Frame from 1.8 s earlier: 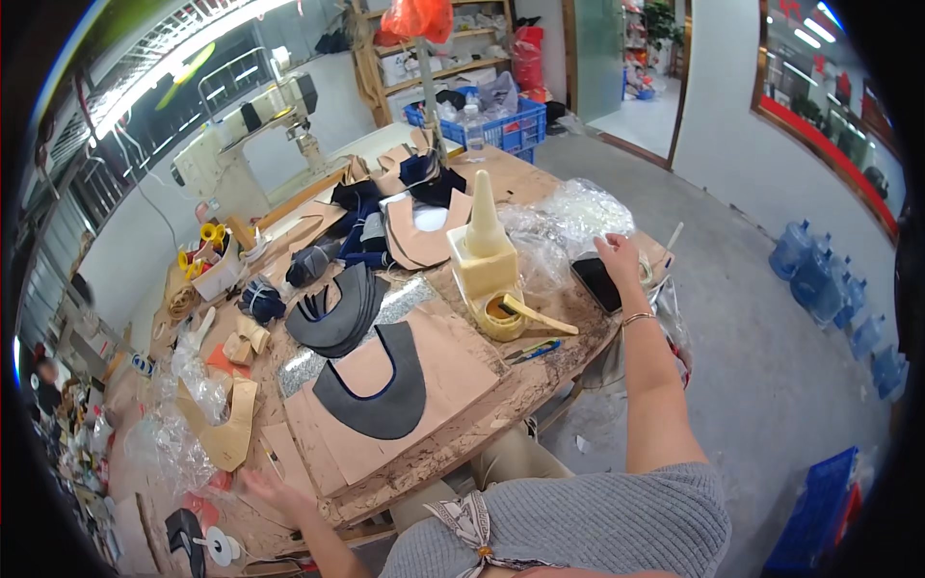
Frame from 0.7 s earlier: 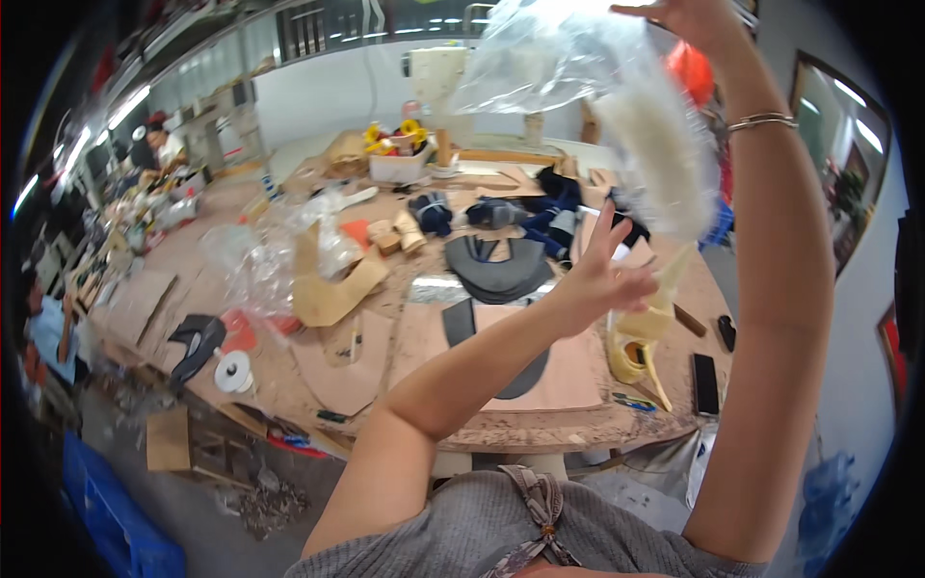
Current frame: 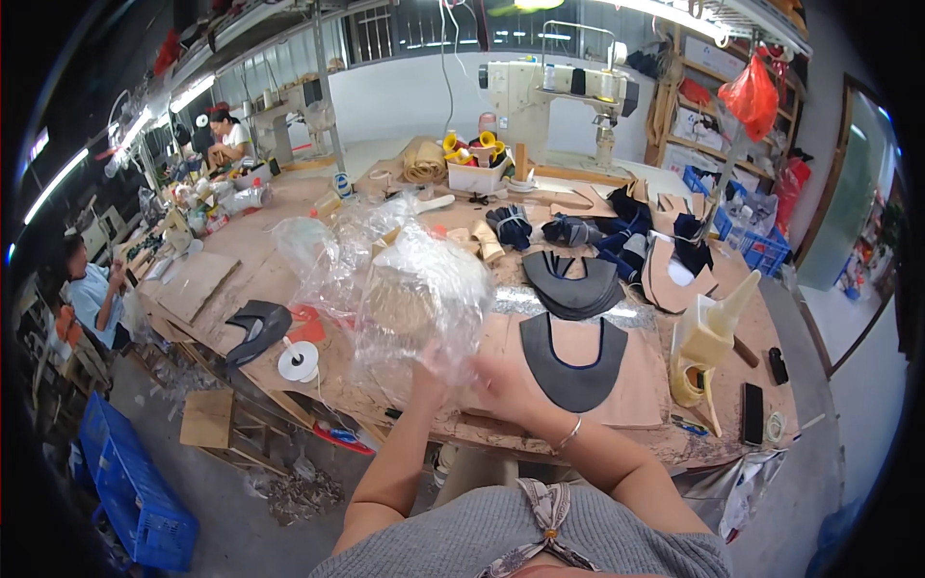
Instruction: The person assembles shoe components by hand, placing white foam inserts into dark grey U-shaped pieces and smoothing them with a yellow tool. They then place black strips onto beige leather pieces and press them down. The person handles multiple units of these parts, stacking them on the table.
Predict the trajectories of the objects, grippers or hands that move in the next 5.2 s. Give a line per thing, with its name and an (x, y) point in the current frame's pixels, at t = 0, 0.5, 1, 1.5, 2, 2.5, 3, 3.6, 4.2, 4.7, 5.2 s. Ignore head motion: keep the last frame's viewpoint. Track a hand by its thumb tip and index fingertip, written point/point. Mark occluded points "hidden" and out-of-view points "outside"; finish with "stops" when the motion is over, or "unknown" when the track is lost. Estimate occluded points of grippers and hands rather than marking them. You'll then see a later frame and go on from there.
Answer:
clear plastic bag: (419, 311) (407, 346) (408, 334) (446, 328) (437, 248) (406, 248) (427, 322) stops
bunch of white inserts: (422, 286) (420, 286) (430, 278) (447, 297) (285, 270) (282, 237) (389, 277) (387, 300) (398, 303) stops
yellow glue brush: (710, 403) (710, 403) (710, 403) (710, 403) (710, 403) (710, 403) (710, 403) (710, 403) (716, 384) (700, 363) hidden
cream cone-shaped cap: (737, 301) (737, 301) (737, 301) (737, 301) (737, 301) (737, 301) (737, 301) (737, 301) (737, 301) (729, 300) (723, 346)
left hand: (436, 344)/(446, 337) (404, 306)/(405, 297) (396, 309)/(396, 299) (425, 314)/(418, 301) (262, 325)/(265, 317) (276, 259)/(279, 248) (369, 298)/(371, 292) (363, 334)/(355, 324) (411, 368)/(379, 349) (474, 393)/(457, 360) (472, 392)/(458, 362)
right hand: (465, 380)/(460, 369) (450, 455)/(449, 450) (487, 349)/(492, 335) (542, 226)/(538, 236) (566, 216)/(560, 225) (448, 249)/(481, 229) (434, 309)/(436, 295) (667, 340)/(665, 338) (725, 383)/(717, 386) (730, 277)/(740, 275) (721, 315)/(724, 322)

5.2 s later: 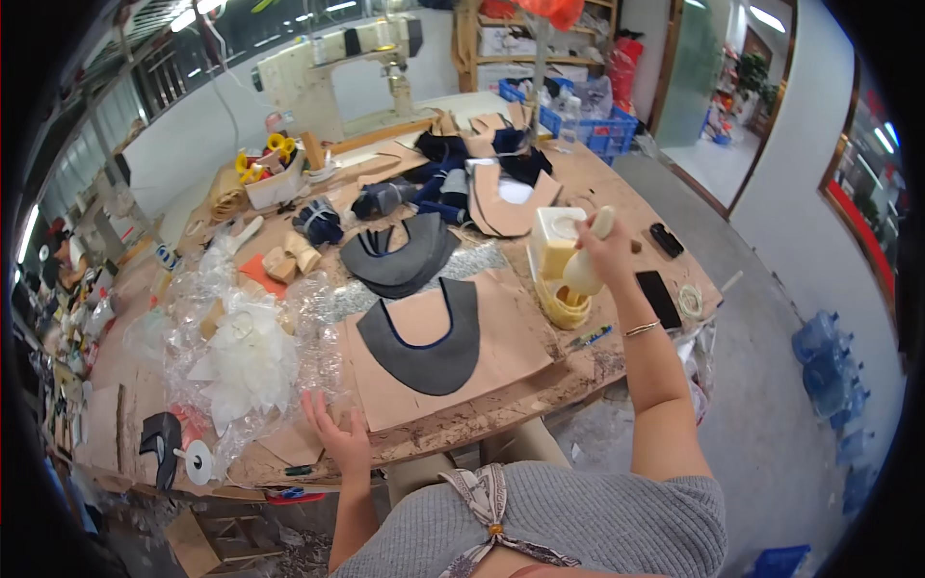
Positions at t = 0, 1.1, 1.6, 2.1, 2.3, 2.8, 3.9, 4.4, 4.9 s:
cream cone-shaped cap: (588, 257) (581, 266) (574, 267) (623, 161) (630, 137) (614, 142) stops
cream glue container: (559, 260) (559, 260) (555, 258) (596, 191) (595, 159) (595, 164) (590, 159) stops
left hand: (351, 414)/(321, 393) (346, 421)/(318, 402) (347, 416)/(319, 397) (429, 429)/(417, 411) (432, 433)/(421, 416) (432, 432)/(417, 419) (370, 393)/(360, 374) (251, 334)/(240, 328) (249, 412)/(248, 403)
right hand: (575, 223)/(581, 229) (567, 259)/(576, 256) (560, 261)/(570, 256) (646, 136)/(627, 145) (657, 129)/(642, 134) (637, 144)/(624, 146) (466, 386)/(470, 362) (286, 356)/(284, 348) (261, 341)/(273, 323)

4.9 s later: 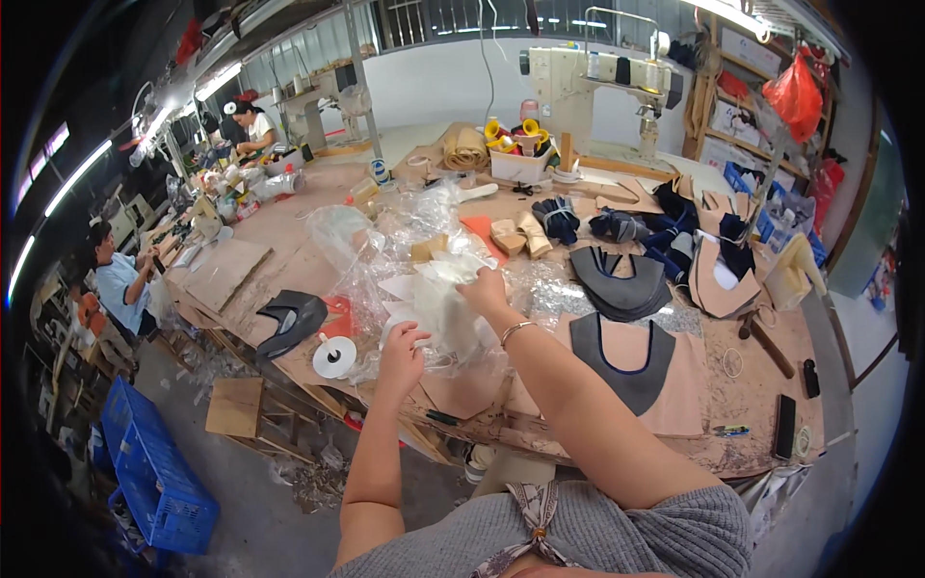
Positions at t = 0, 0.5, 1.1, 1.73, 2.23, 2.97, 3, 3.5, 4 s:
bunch of white inserts: (445, 303) (445, 321) (446, 326) (465, 318) (429, 299) (441, 304) stops
white crescent insert: hidden hidden (457, 281) (482, 319) (573, 347) (608, 368) (607, 370) (631, 386) (618, 395)
left hand: (422, 341)/(426, 333) (424, 282)/(417, 273) (450, 275)/(455, 276) (441, 272)/(442, 271) (394, 265)/(391, 250) (607, 357)/(608, 361) (604, 357)/(608, 362) (624, 419)/(631, 392) (604, 393)/(609, 383)
right hand: (460, 288)/(478, 280) (456, 292)/(462, 283) (459, 275)/(465, 273) (507, 329)/(503, 332) (599, 357)/(595, 359) (628, 396)/(623, 397) (629, 396)/(625, 400) (648, 392)/(648, 387) (651, 392)/(653, 386)

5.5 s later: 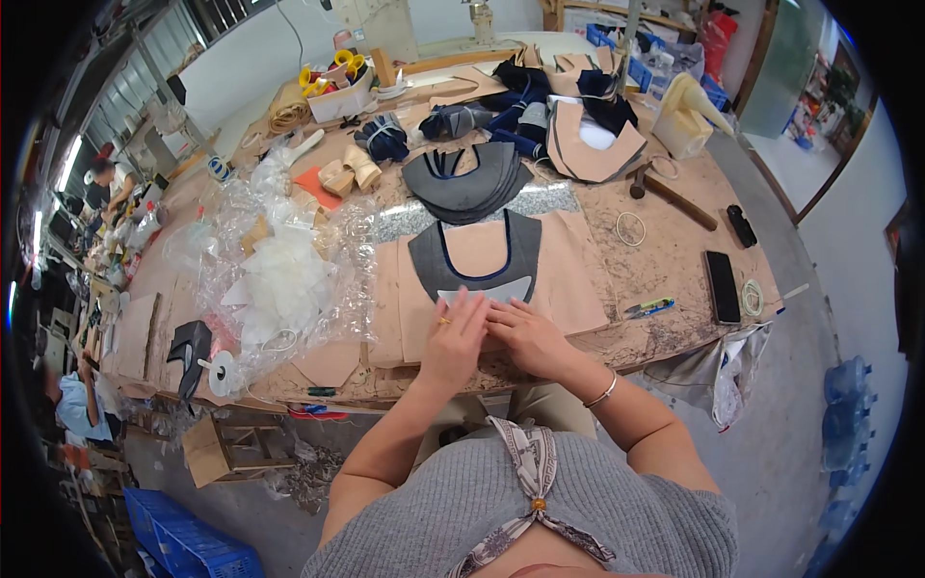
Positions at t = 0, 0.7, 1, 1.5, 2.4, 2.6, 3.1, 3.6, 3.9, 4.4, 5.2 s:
clear plastic bag: (318, 296) (318, 296) (318, 296) (298, 285) (310, 285) stops
white crescent insert: (487, 296) (479, 306) (500, 314) (500, 314) (500, 314) (500, 314) (500, 314) (500, 314) (500, 314) hidden hidden
beige U-shaped leather piece: (327, 364) (327, 364) (327, 364) (338, 343) (417, 329) (498, 247) (627, 264) (628, 263) (669, 185) (511, 297) (492, 312)
beige U-shaped leather piece: hidden hidden hidden hidden (418, 334) (497, 253) (630, 269) stops
left hand: (483, 341)/(474, 297) (491, 356)/(456, 296) (451, 340)/(421, 291) (358, 365)/(340, 332) (438, 353)/(404, 288) (490, 312)/(450, 245) (520, 369)/(507, 297) (521, 365)/(514, 305) (521, 367)/(515, 303) (478, 296)/(497, 282) (462, 308)/(449, 289)
right hand: (500, 344)/(485, 318) (495, 346)/(499, 298) (507, 350)/(517, 303) (487, 355)/(487, 315) (440, 346)/(436, 341) (563, 208)/(552, 205) (609, 266)/(634, 240) (604, 258)/(606, 259) (687, 194)/(686, 192) (560, 331)/(555, 329) (520, 297)/(525, 287)

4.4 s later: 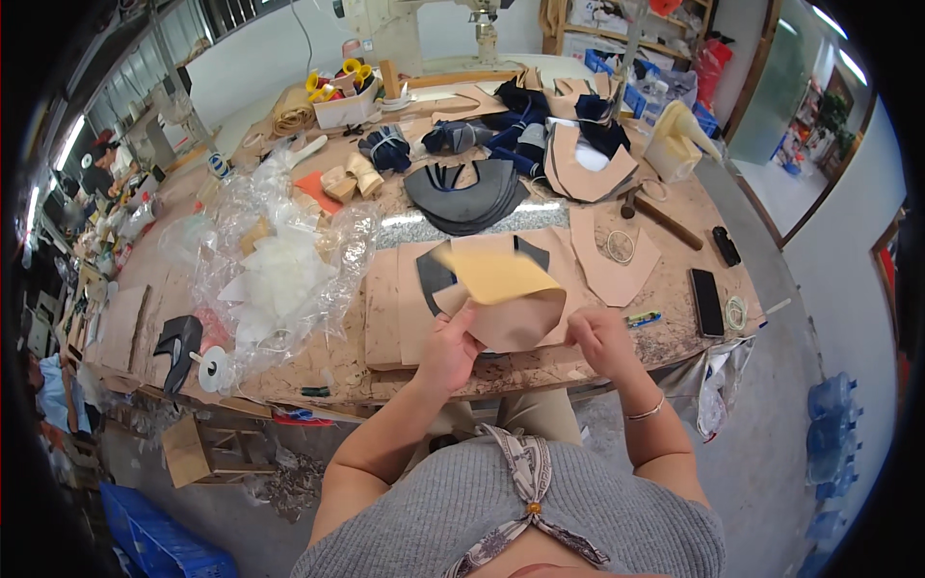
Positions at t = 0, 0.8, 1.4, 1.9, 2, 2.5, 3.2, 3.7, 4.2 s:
beige U-shaped leather piece: (509, 301) (486, 318) (484, 323) (485, 323) (483, 323) (480, 309) stops
left hand: (475, 301)/(492, 289) (456, 315)/(444, 296) (454, 320)/(434, 282) (457, 322)/(435, 281) (456, 317)/(435, 277) (431, 254)/(422, 222) (472, 289)/(454, 249) (533, 364)/(514, 300) (533, 372)/(519, 312)
right hand: (551, 336)/(546, 335) (512, 306)/(517, 297) (509, 311)/(531, 309) (511, 314)/(529, 285) (505, 316)/(514, 280) (463, 331)/(462, 326) (458, 340)/(452, 325) (506, 327)/(508, 290) (442, 305)/(446, 264)

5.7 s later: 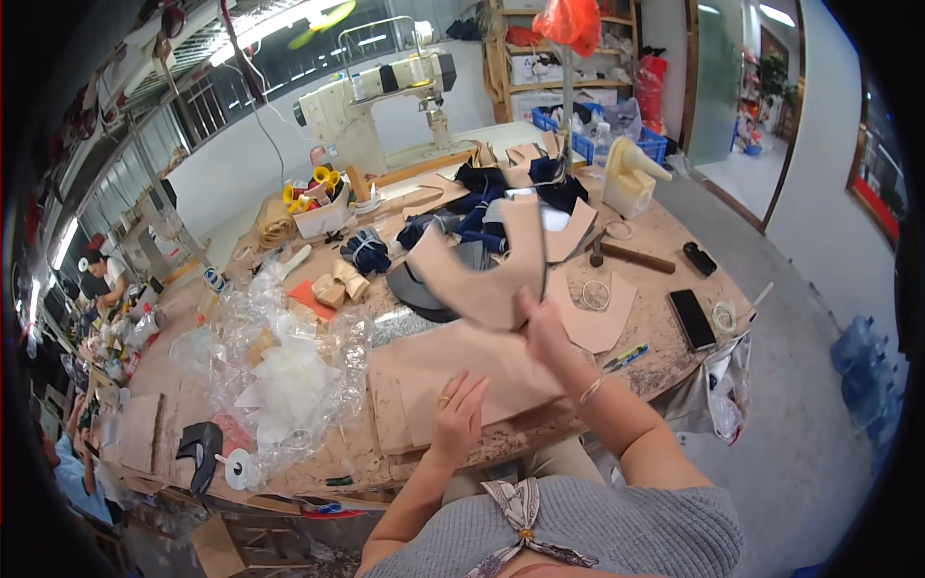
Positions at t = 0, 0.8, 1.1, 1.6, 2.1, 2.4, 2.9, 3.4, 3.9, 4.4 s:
bunch of white inserts: (289, 380) (289, 380) (289, 380) (289, 380) (291, 382) (293, 382) (288, 393) (321, 393) (297, 400) (294, 376)
beige U-shaped leather piece: (491, 296) (553, 243) stops
dark grey U-shaped piece: hidden (447, 286) (435, 289) (445, 415) (454, 393) stops
white crescent insert: hidden hidden hidden hidden hidden hidden hidden (298, 363) (290, 353) (323, 394)
left hand: (476, 404)/(484, 383) (493, 410)/(500, 398) (390, 410)/(396, 404) (308, 358)/(284, 345) (336, 397)/(303, 385) (335, 399)/(302, 387) (338, 397)/(297, 384) (297, 369)/(271, 362) (285, 364)/(286, 362) (321, 382)/(322, 377)
right hand: (520, 288)/(509, 289) (448, 300)/(449, 287) (454, 292)/(460, 294) (412, 406)/(408, 394) (321, 372)/(322, 357) (327, 367)/(327, 361) (296, 365)/(303, 352) (307, 372)/(309, 365) (302, 370)/(302, 361) (332, 377)/(331, 379)

